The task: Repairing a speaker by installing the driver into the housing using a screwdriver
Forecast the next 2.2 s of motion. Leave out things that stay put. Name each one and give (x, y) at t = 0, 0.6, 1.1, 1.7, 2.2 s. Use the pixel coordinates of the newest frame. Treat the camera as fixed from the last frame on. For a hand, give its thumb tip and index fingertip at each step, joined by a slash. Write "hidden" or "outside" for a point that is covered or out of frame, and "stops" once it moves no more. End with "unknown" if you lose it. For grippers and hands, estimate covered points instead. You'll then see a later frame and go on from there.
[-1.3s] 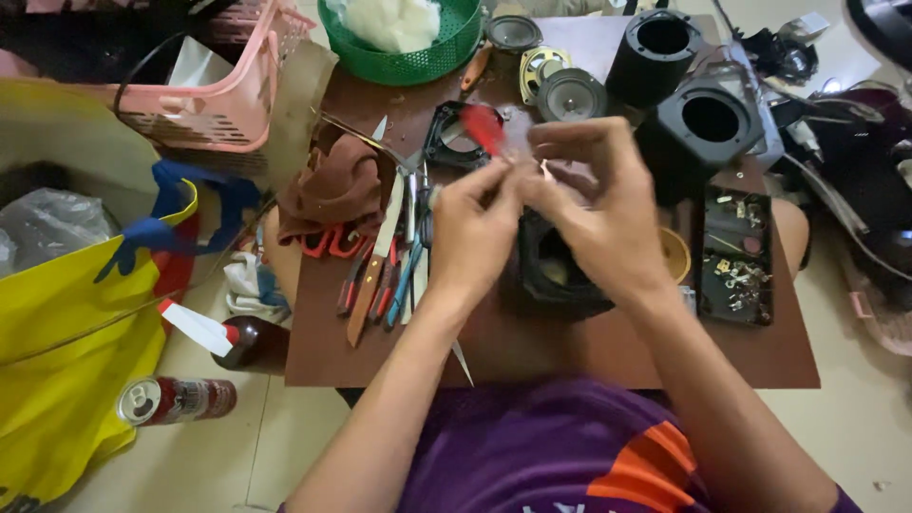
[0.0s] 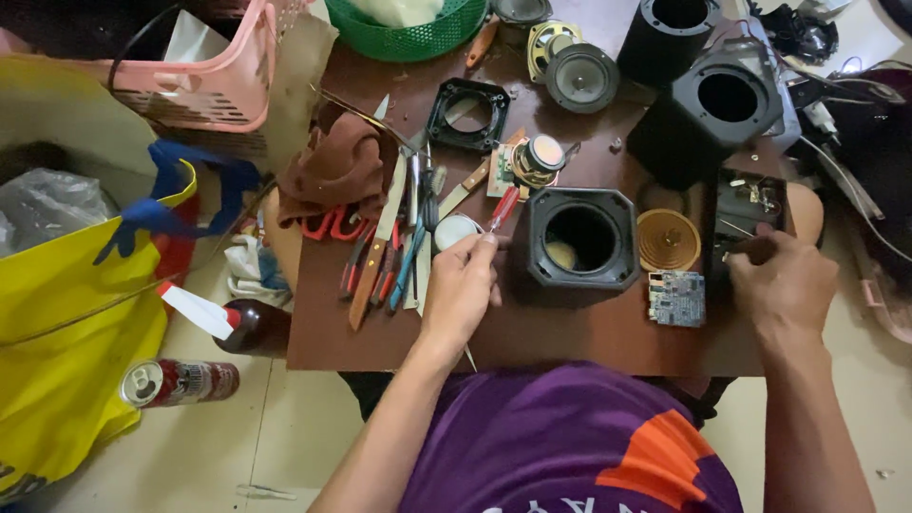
right hand: (741, 260)/(765, 237) (747, 227)/(745, 213) (643, 183)/(644, 171) (622, 203)/(619, 188) (624, 205)/(626, 183)

